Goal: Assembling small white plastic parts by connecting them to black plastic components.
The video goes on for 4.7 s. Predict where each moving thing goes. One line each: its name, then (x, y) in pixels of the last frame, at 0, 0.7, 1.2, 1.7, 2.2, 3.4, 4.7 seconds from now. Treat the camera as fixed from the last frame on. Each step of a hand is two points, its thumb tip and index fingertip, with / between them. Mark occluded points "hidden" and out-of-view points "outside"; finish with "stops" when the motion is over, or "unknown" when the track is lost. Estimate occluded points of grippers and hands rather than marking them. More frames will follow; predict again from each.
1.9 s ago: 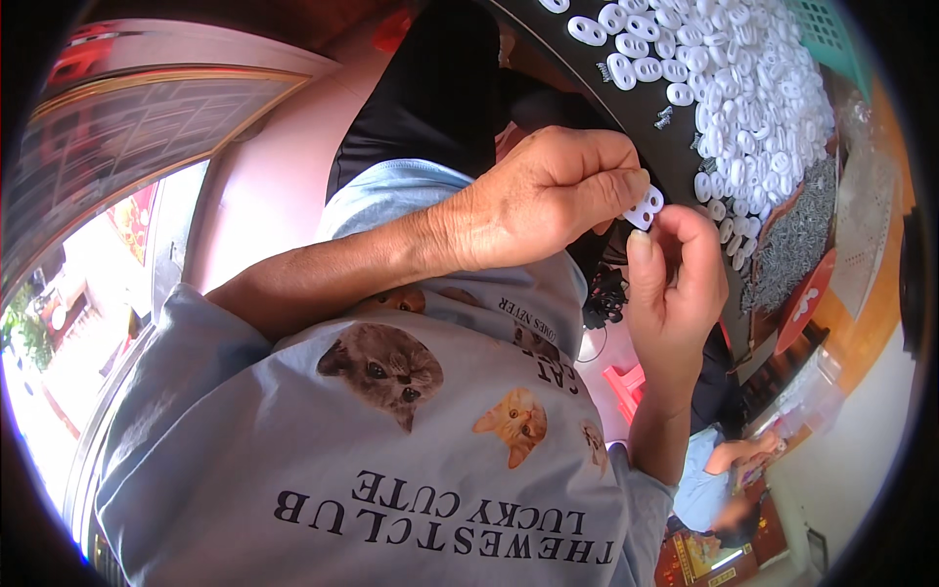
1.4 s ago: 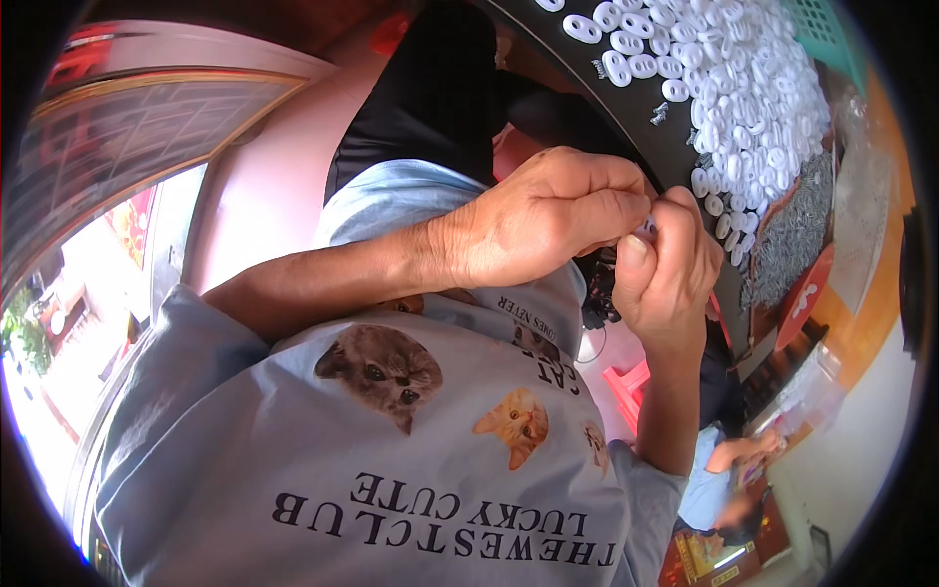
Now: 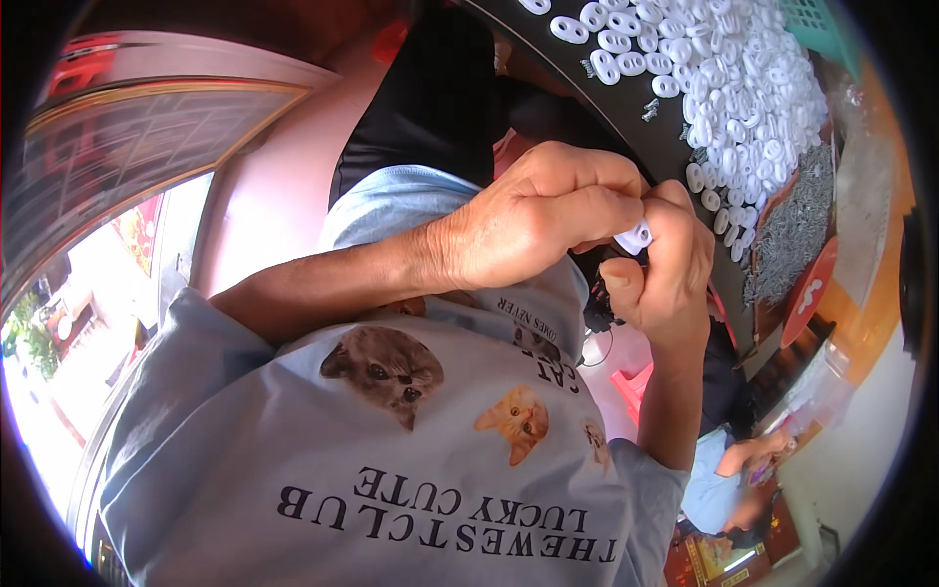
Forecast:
white plastic cord lock: (634, 236) (628, 238) (632, 236) (648, 234) (723, 254) hidden hidden
left hand: (626, 214)/(613, 240) (619, 213)/(612, 241) (630, 212)/(607, 240) (644, 217)/(627, 244) (649, 214)/(631, 239) (643, 215)/(619, 235) (653, 198)/(639, 201)
right hand: (583, 262)/(635, 217) (592, 236)/(631, 223) (589, 247)/(640, 217) (647, 235)/(658, 220) (740, 260)/(734, 257) (778, 112)/(777, 96) (760, 122)/(754, 113)

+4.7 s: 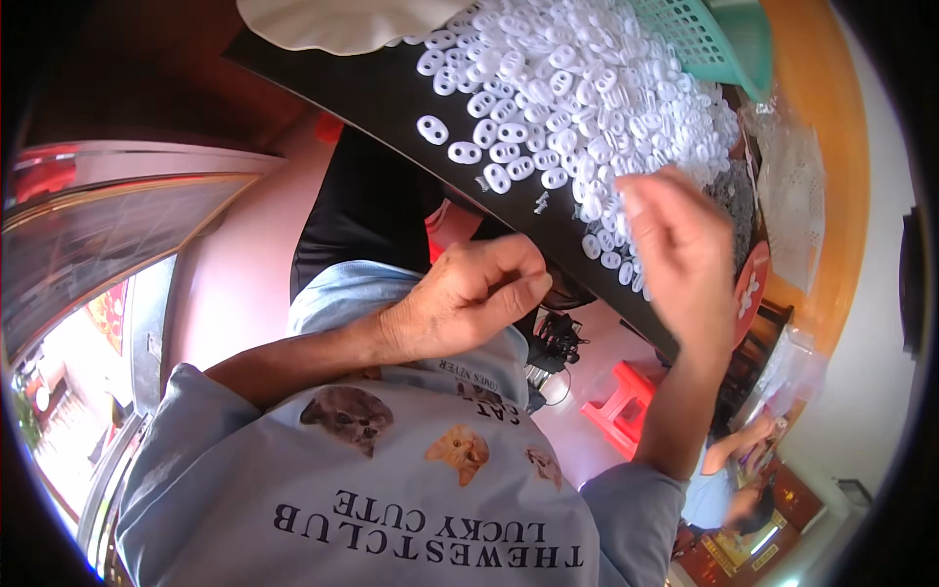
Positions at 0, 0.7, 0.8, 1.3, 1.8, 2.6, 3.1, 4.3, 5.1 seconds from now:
white plastic cord lock insert: hidden (566, 305) (569, 308) (572, 323) (570, 328) (574, 311) (581, 310) (572, 311) (572, 313)
left hand: (540, 287)/(531, 290) (553, 277)/(551, 304) (560, 284)/(556, 312) (565, 331)/(566, 326) (560, 332)/(556, 330) (564, 314)/(556, 318) (571, 314)/(565, 320) (561, 316)/(556, 322) (560, 319)/(555, 323)
right hand: (632, 201)/(629, 192) (569, 312)/(577, 290) (572, 312)/(586, 304) (578, 329)/(591, 335) (704, 246)/(712, 246) (727, 255)/(722, 254) (730, 254)/(726, 250) (708, 256)/(712, 259) (716, 254)/(717, 255)

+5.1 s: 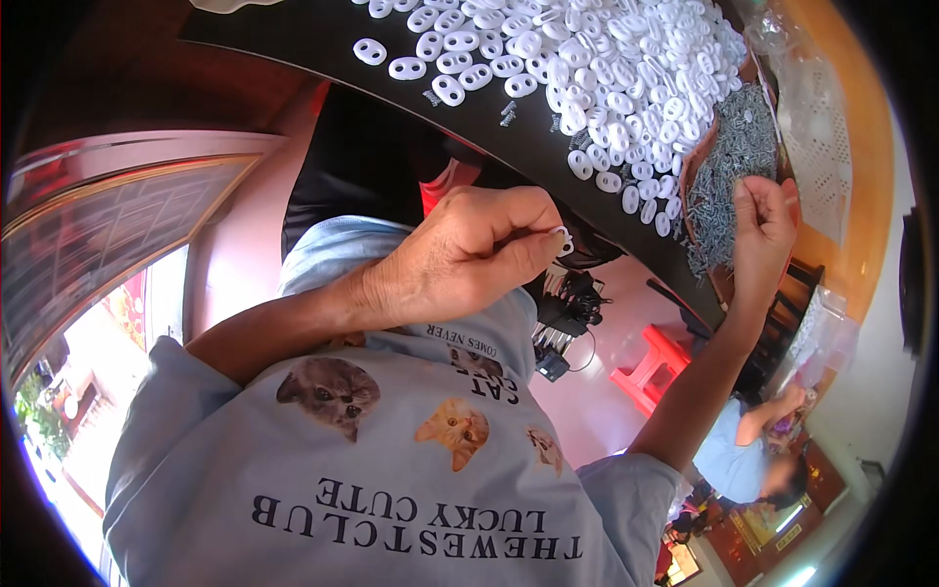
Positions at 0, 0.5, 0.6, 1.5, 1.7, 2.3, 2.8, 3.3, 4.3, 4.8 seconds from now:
white plastic cord lock insert: (563, 241) (565, 260) (564, 259) (542, 250) (542, 242) (540, 236) (524, 215) (505, 187) (511, 188) (499, 192)
small metal spring: hidden (609, 236) (593, 243) (555, 231) (554, 229) (553, 225) (531, 206) (516, 179) (525, 182) (512, 183)
left hand: (549, 247)/(544, 254) (558, 246)/(551, 269) (556, 248)/(550, 269) (538, 239)/(526, 268) (541, 231)/(528, 259) (532, 228)/(526, 251) (519, 209)/(513, 228) (493, 177)/(494, 208) (501, 180)/(495, 210) (488, 182)/(480, 212)
right hand: (739, 184)/(740, 186) (623, 232)/(633, 232) (609, 237)/(621, 237) (558, 232)/(573, 237) (553, 226)/(568, 235) (556, 211)/(567, 221) (539, 197)/(546, 207) (567, 97)/(558, 79) (549, 98)/(548, 78) (543, 87)/(546, 69)

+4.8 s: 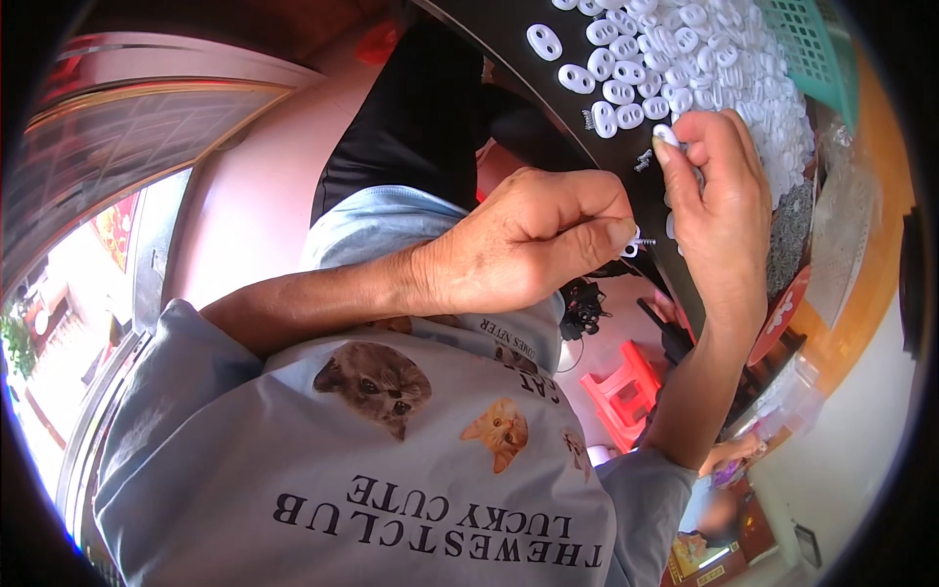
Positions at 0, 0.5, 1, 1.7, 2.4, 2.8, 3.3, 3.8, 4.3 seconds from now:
white plastic cord lock insert: (632, 245) (631, 248) (641, 250) (632, 266) (630, 247) (629, 237) (621, 247) (620, 258) (612, 264)
small metal spring: (647, 242) (649, 245) (663, 247) (646, 263) (639, 244) hidden hidden hidden hidden
white oval cord lock shell: (665, 136) (690, 174) (682, 211) (665, 269) (651, 245) (642, 236) (629, 248) (628, 256) (620, 263)
left hand: (628, 234)/(605, 255) (627, 240)/(611, 262) (628, 227)/(627, 258) (623, 256)/(612, 276) (622, 237)/(610, 251) (617, 232)/(607, 245) (621, 226)/(605, 257) (626, 237)/(598, 266) (613, 244)/(597, 266)
right hand: (677, 147)/(688, 134) (690, 178)/(702, 163) (651, 244)/(656, 229) (676, 245)/(669, 251) (664, 222)/(662, 242) (643, 217)/(652, 230) (604, 251)/(641, 226) (609, 258)/(640, 237) (597, 256)/(629, 248)

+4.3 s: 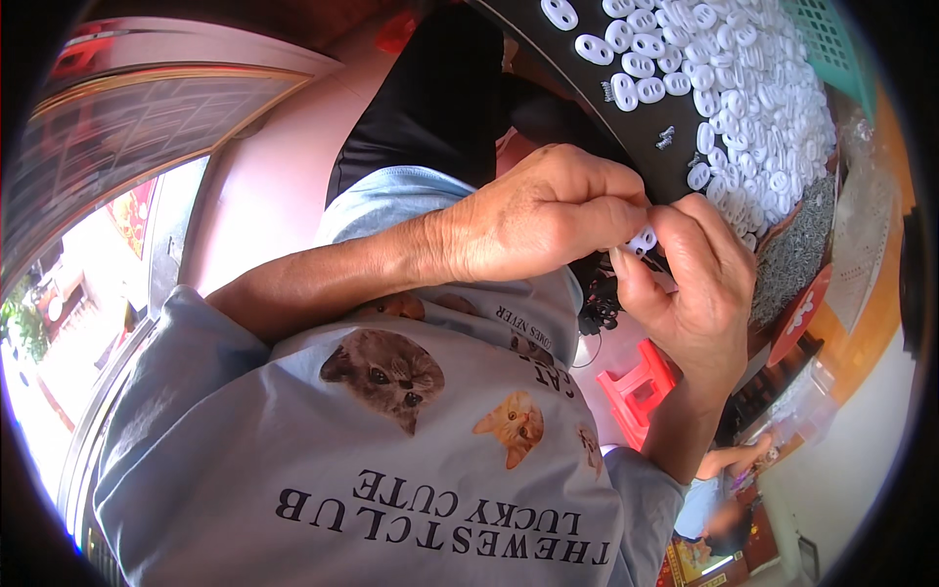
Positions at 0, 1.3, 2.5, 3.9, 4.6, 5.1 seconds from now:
white plastic cord lock insert: (637, 244) (631, 255) hidden (637, 293) (811, 325) hidden
white oval cord lock shell: (646, 239) (638, 253) hidden (647, 291) (815, 325) hidden
left hand: (638, 221)/(621, 245) (628, 240)/(627, 255) (619, 263)/(605, 294) (651, 277)/(630, 299) (652, 282)/(605, 311) (645, 257)/(605, 284)
right hand: (620, 235)/(654, 227) (614, 255)/(648, 245) (603, 276)/(637, 257) (636, 290)/(662, 276) (818, 330)/(806, 321) (794, 227)/(792, 212)

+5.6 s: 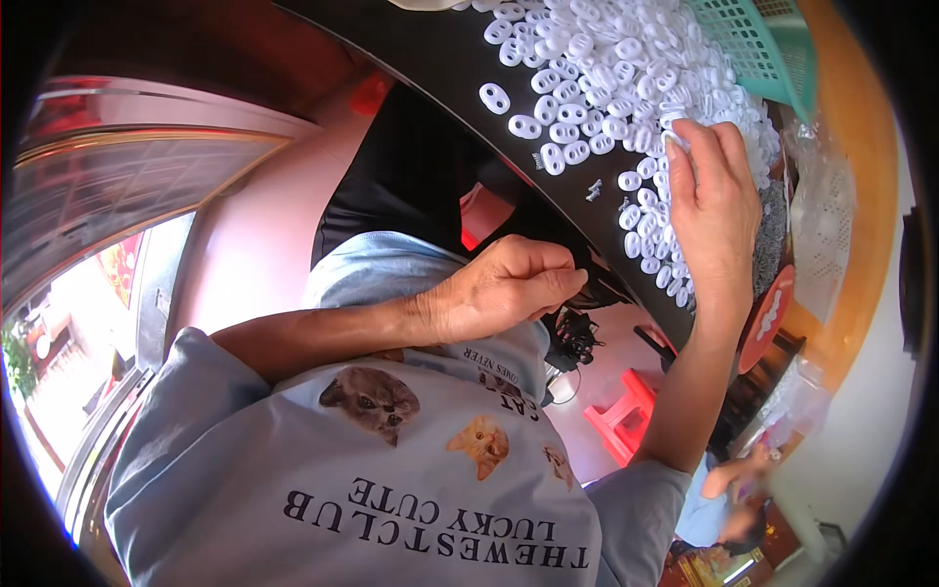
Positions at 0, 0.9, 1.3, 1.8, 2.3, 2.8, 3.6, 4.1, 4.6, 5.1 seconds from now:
white plastic cord lock insert: hidden hidden hidden hidden hidden (604, 245) (582, 270) (586, 288) (589, 303) (596, 300)
left hand: (582, 276)/(545, 308) (579, 266)/(553, 300) (579, 265)/(542, 297) (580, 266)/(546, 295) (591, 270)/(561, 301) (591, 270)/(593, 272) (568, 283)/(578, 279) (578, 278)/(564, 295) (580, 305)/(579, 307) (586, 299)/(580, 311)
right hand: (677, 149)/(680, 129) (702, 143)/(704, 116) (682, 145)/(684, 133) (673, 138)/(683, 136) (678, 130)/(687, 132) (616, 256)/(619, 244) (599, 299)/(605, 274) (581, 296)/(594, 300) (754, 270)/(757, 268) (748, 266)/(751, 265)

